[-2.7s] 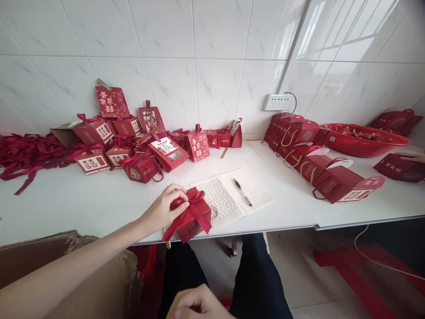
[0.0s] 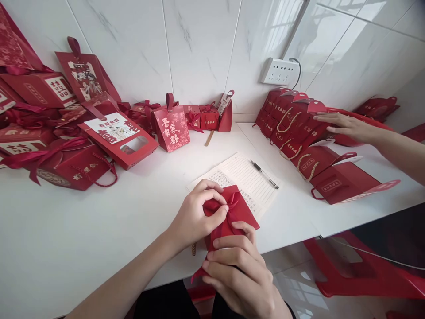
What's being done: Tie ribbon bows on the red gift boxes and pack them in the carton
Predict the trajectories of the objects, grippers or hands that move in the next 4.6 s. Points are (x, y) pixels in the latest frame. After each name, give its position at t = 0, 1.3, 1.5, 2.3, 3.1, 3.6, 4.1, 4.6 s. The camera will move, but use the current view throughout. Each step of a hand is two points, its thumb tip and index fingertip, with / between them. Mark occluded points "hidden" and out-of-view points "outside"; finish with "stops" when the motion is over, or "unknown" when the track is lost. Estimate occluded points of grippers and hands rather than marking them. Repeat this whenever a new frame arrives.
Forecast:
red gift box with ribbon bow: (229, 217) (223, 203) (208, 182) (197, 167) stops
left hand: (224, 206)/(225, 208) (206, 186)/(203, 192) (189, 171)/(187, 175) (182, 160)/(178, 162) (176, 164)/(179, 171) (174, 164)/(178, 170) (176, 162)/(174, 174) (172, 160)/(173, 169)
right hand: (212, 277)/(204, 271) (240, 191)/(241, 203) (221, 173)/(225, 182) (207, 161)/(213, 169) (212, 159)/(221, 169) (214, 157)/(220, 167) stops

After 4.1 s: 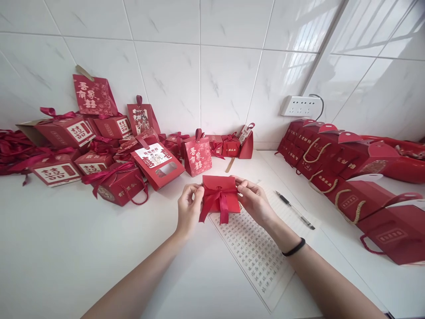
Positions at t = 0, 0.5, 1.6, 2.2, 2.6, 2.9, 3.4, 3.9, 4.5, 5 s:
left hand: (202, 187)/(198, 198) (199, 185)/(198, 193) (216, 200)/(205, 176) (221, 198)/(207, 182) (220, 197)/(206, 183) (219, 197)/(205, 183) (219, 198)/(205, 185) stops
right hand: (238, 185)/(243, 195) (238, 186)/(242, 195) (238, 185)/(239, 191) (235, 187)/(235, 192) (245, 188)/(246, 201) (200, 248)/(218, 259) (205, 235)/(208, 249) (203, 241)/(207, 256) (197, 256)/(206, 271) (227, 231)/(232, 243)

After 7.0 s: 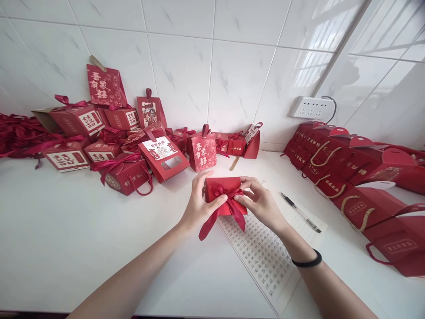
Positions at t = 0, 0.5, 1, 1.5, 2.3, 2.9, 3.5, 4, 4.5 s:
left hand: (224, 194)/(213, 172) (215, 189)/(212, 194) (213, 188)/(210, 195) (214, 189)/(209, 196) (215, 187)/(210, 194) (223, 195)/(219, 185) (222, 197)/(222, 198) (223, 197)/(222, 198) (223, 197)/(220, 190)
right hand: (235, 195)/(238, 195) (239, 189)/(242, 195) (241, 188)/(247, 199) (245, 185)/(247, 186) (227, 212)/(215, 212) (224, 218)/(214, 220) (223, 221)/(212, 224) (238, 207)/(233, 196) (234, 194)/(240, 200)

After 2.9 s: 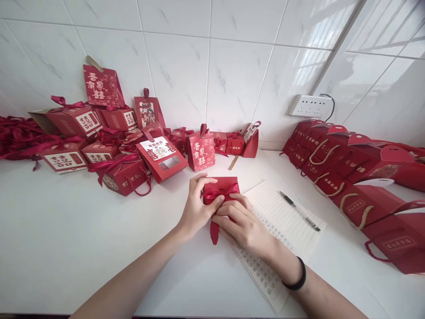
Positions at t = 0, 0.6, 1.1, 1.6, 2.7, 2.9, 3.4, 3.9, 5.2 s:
left hand: (221, 195)/(217, 184) (221, 196)/(221, 198) (222, 196)/(221, 197) (222, 197)/(218, 190) (211, 188)/(209, 194) (212, 189)/(209, 194) (218, 193)/(212, 188) (217, 192)/(214, 189) (209, 187)/(207, 196)
right hand: (222, 217)/(212, 220) (221, 221)/(210, 224) (236, 206)/(231, 196) (232, 194)/(238, 199) (237, 188)/(243, 198) (237, 188)/(244, 196) stops

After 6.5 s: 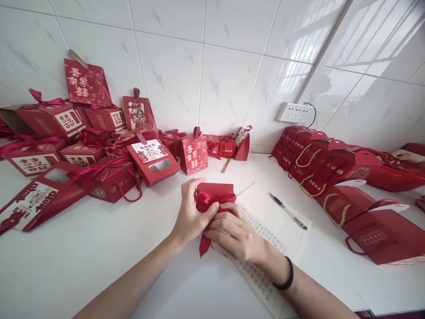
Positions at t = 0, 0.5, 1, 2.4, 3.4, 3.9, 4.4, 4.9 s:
left hand: (215, 201)/(205, 181) (215, 200)/(206, 183) (215, 199)/(205, 182) (206, 195)/(205, 192) (197, 187)/(196, 192) (195, 186)/(195, 195) (196, 186)/(196, 193) (213, 198)/(199, 184)
right hand: (211, 235)/(205, 237) (205, 245)/(200, 250) (233, 209)/(232, 211) (229, 194)/(232, 199) (230, 197)/(237, 204) (232, 197)/(241, 203) (234, 194)/(242, 204) (233, 191)/(239, 202)

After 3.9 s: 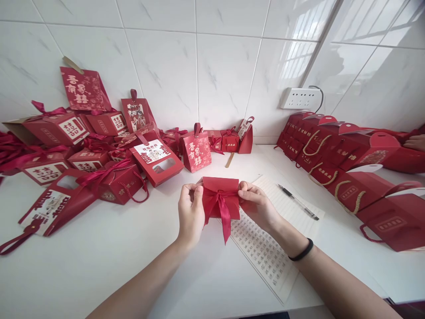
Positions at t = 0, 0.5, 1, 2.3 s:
left hand: (200, 183)/(200, 192) (200, 183)/(201, 190) (218, 194)/(203, 181) (219, 201)/(208, 170)
right hand: (237, 192)/(248, 197) (239, 189)/(248, 198) (239, 186)/(245, 196) (231, 207)/(234, 168)

